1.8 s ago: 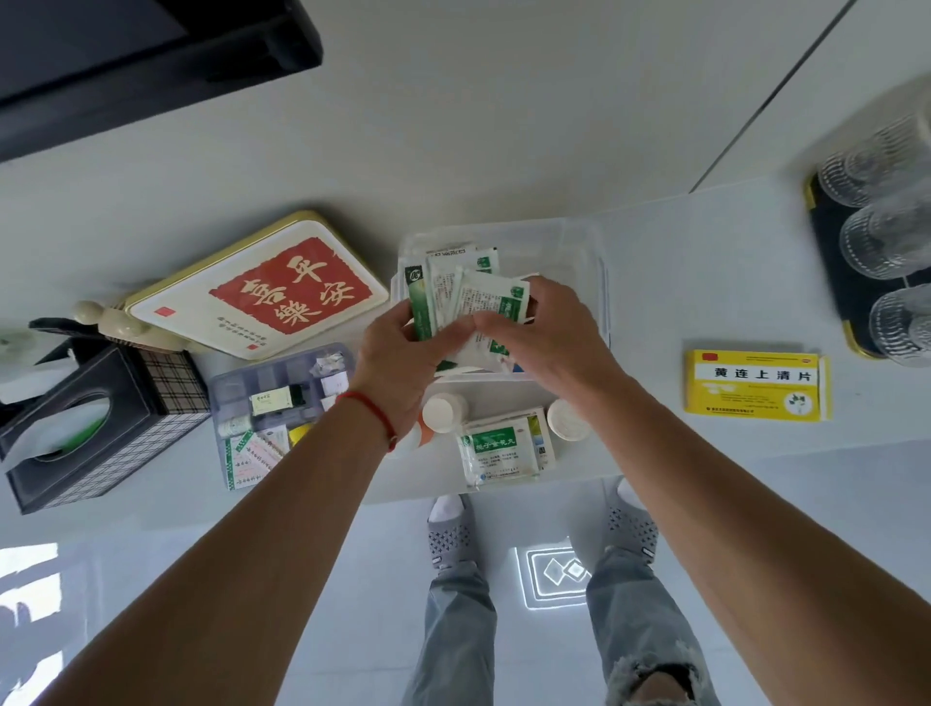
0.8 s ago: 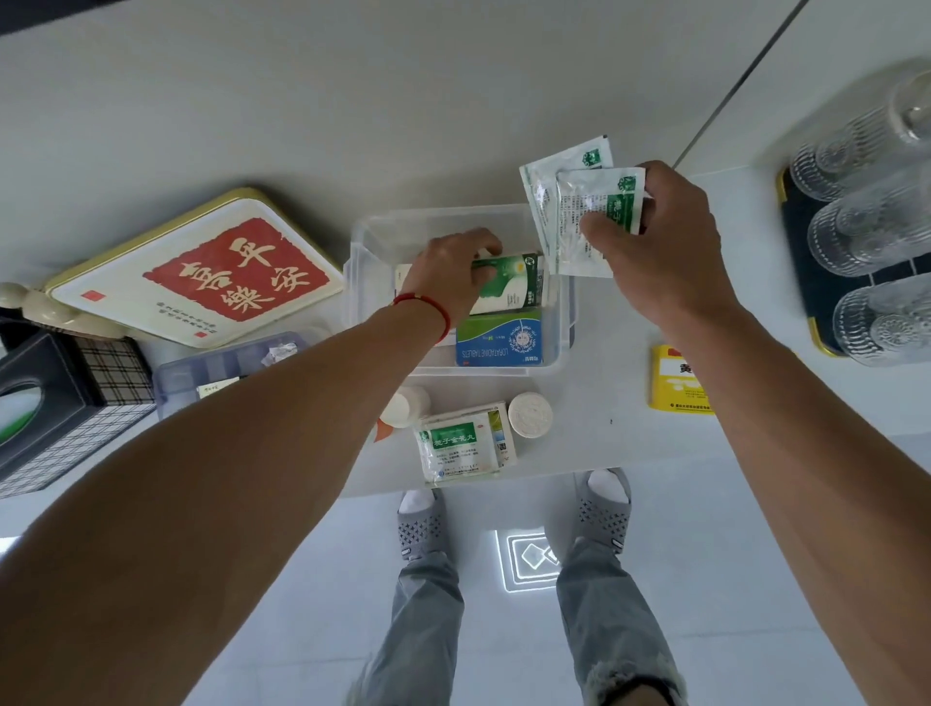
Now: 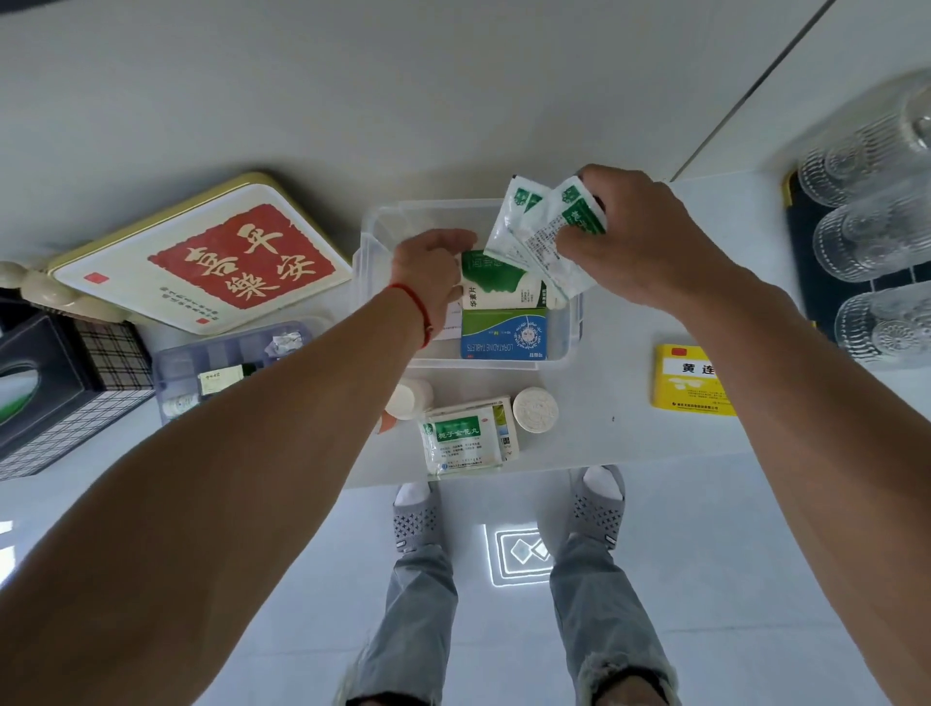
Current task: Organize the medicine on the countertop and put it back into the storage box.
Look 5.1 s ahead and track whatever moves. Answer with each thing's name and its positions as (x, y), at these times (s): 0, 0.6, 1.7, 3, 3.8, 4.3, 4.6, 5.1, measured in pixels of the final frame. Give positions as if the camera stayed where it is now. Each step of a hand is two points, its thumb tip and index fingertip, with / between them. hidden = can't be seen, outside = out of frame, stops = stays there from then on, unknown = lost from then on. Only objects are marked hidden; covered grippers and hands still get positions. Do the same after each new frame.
bunch of white and green sachets: (545, 237) (514, 291) (508, 329) (508, 329) hidden hidden hidden hidden
dark green and white medicine box: (499, 280) (472, 261) (506, 289) stops
white and green medicine sachet: (461, 440) (461, 440) (461, 440) (483, 286) (521, 322) stops
medicine box with landscape picture: (503, 429) (503, 429) (503, 429) (503, 429) (503, 429) (503, 429) (433, 448) (433, 477)
left hand: (444, 278)/(475, 245) (444, 282)/(463, 253) (405, 359)/(437, 346) (451, 289)/(450, 268) (485, 315)/(479, 292) (389, 383)/(419, 374) (387, 493)/(411, 470) (404, 451)/(404, 444)
right hand: (569, 231)/(576, 226) (514, 286)/(503, 268) (488, 371)/(484, 364) (559, 261)/(559, 214) (578, 306)/(568, 268) (486, 474)/(474, 442) (473, 443)/(453, 400) (426, 514)/(450, 421)

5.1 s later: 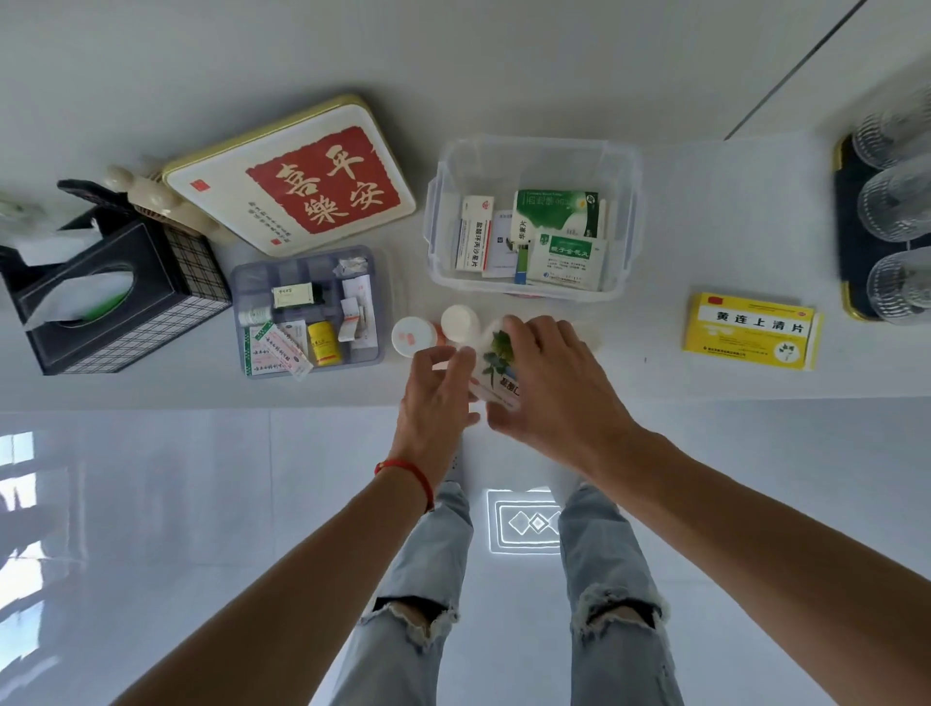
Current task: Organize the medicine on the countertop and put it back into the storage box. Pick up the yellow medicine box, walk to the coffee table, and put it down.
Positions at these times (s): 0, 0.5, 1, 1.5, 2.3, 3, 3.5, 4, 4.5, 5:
medicine box with landscape picture: (499, 365) (512, 209) (544, 182) (564, 196) (549, 203) stops
yellow medicine box: (751, 330) (751, 330) (751, 330) (751, 330) (751, 330) (751, 330) (798, 332) (770, 327) outside hidden
left hand: (467, 353)/(462, 351) (496, 211)/(496, 207) (521, 212)/(517, 199) (536, 213)/(528, 200) (510, 238)/(499, 256) (539, 279)/(525, 273) (573, 285)/(579, 264) (698, 322)/(703, 289) outside unknown
right hand: (480, 410)/(506, 335) (528, 200)/(516, 183) (637, 154)/(620, 164) (599, 261)/(590, 257) (581, 329)/(598, 308) (568, 357)/(571, 319) (696, 354)/(708, 304) (722, 380)/(748, 294) unknown

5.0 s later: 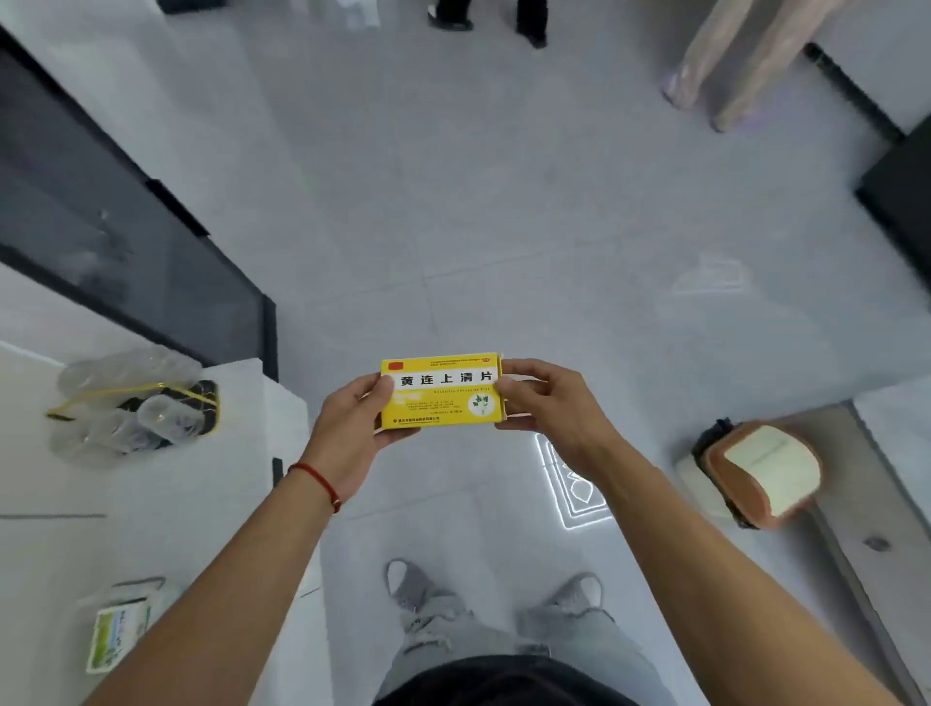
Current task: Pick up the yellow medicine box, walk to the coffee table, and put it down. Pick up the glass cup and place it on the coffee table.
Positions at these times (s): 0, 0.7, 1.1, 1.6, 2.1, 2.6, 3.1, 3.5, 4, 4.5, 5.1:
yellow medicine box: (442, 390) outside outside outside outside stops
left hand: (389, 383)/(406, 385) outside outside outside outside outside (915, 353)/(889, 329) (543, 556)/(506, 532) (239, 661)/(199, 650) (99, 510)/(81, 503) (98, 457)/(78, 449)
right hand: (502, 387)/(495, 376) outside outside outside outside outside outside/(916, 325) (613, 510)/(578, 484) (289, 567)/(263, 557) (167, 439)/(159, 427) (175, 412)/(148, 402)

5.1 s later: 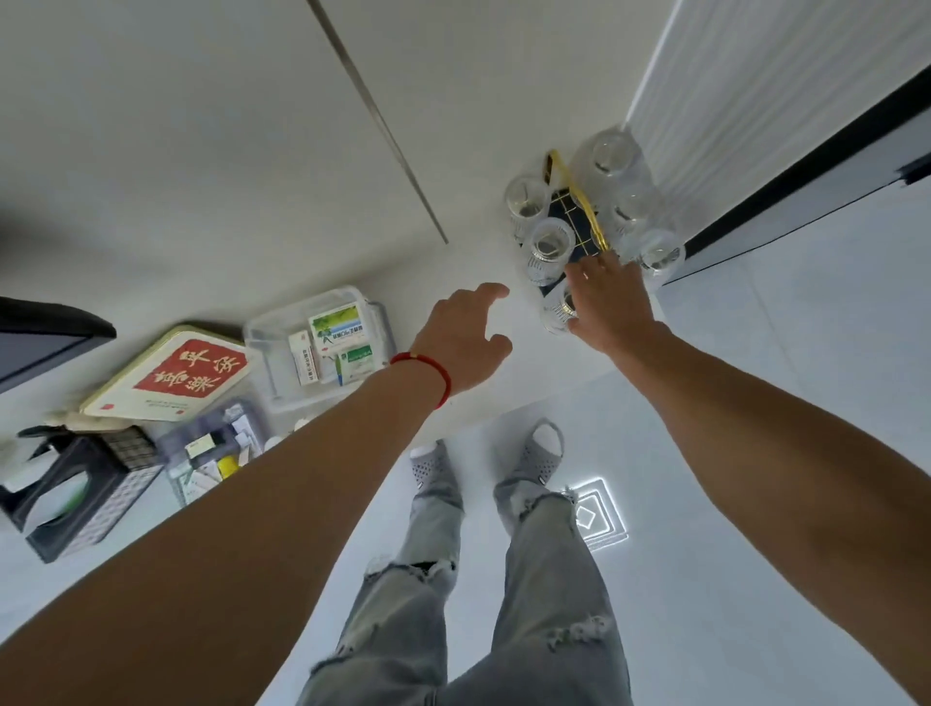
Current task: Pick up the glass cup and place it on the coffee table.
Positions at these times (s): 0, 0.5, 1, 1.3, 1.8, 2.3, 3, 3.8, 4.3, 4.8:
ribbed clear glass cup: (561, 303) (561, 301) (624, 423) outside outside outside outside outside outside outside
left hand: (498, 334)/(504, 285) (493, 348)/(496, 310) (614, 428)/(590, 413) outside/(713, 663) outside outside outside outside outside outside
right hand: (576, 326)/(584, 283) (586, 318)/(587, 285) (622, 502)/(697, 475) outside outside outside outside outside outside outside

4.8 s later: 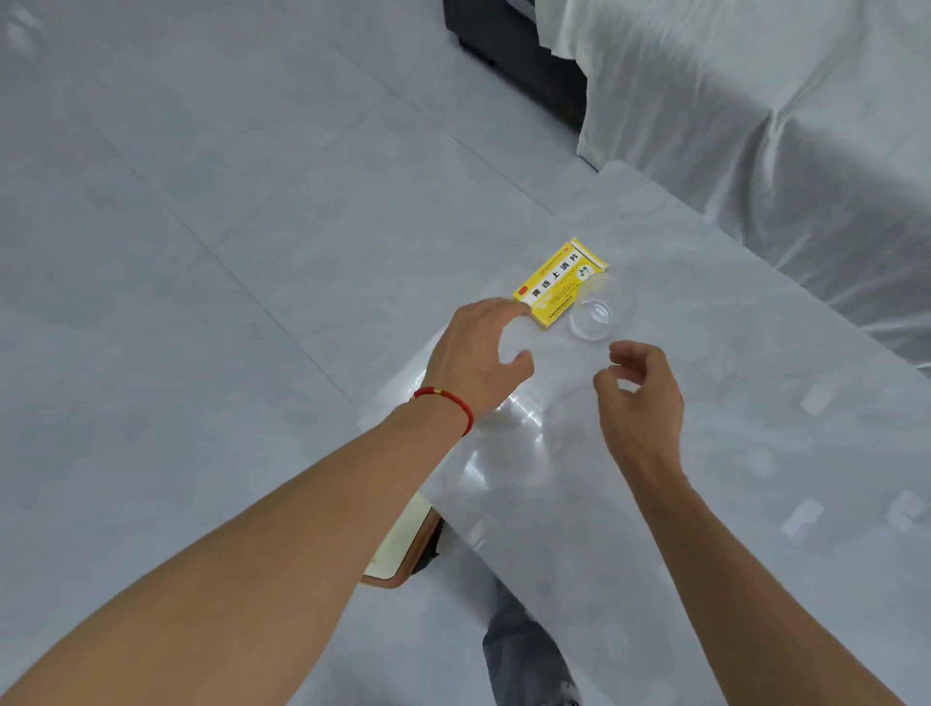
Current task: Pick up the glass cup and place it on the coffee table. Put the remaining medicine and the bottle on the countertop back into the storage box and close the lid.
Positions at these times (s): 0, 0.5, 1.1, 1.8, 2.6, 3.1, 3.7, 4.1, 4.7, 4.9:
left hand: (522, 355)/(524, 312) outside unknown
right hand: (611, 375)/(618, 349) outside unknown

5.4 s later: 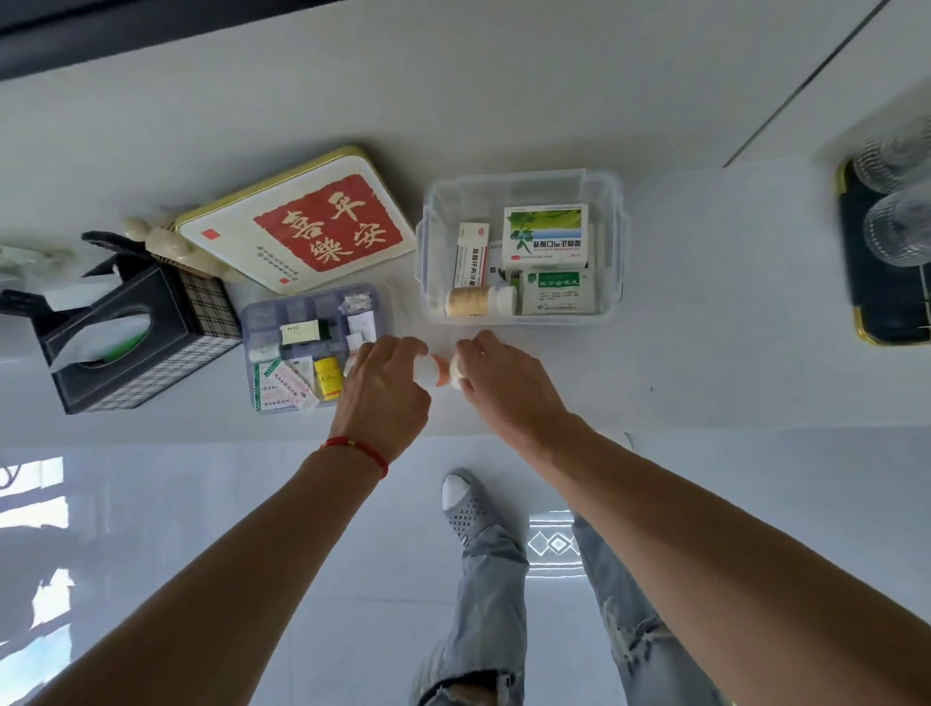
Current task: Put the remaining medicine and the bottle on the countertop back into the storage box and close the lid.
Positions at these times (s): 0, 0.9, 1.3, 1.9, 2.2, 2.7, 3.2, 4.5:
plain white pill bottle: (460, 370) (574, 298) (562, 287) (564, 277) stops
pill bottle with orange label: (429, 370) (429, 370) (429, 370) (433, 370) (431, 375) (484, 243) (467, 246) (465, 239)
left hand: (408, 389)/(422, 355) (555, 298)/(559, 267) (547, 298)/(547, 249) (412, 401)/(422, 358) (432, 393)/(428, 353) (481, 197)/(452, 186) (434, 260)/(420, 224) (441, 271)/(424, 230)
right hand: (465, 373)/(463, 352) (661, 252)/(640, 236) (638, 262)/(617, 241) (521, 330)/(507, 316) (507, 345)/(495, 338) (479, 261)/(500, 260) (469, 249)/(485, 251) (447, 262)/(483, 246)

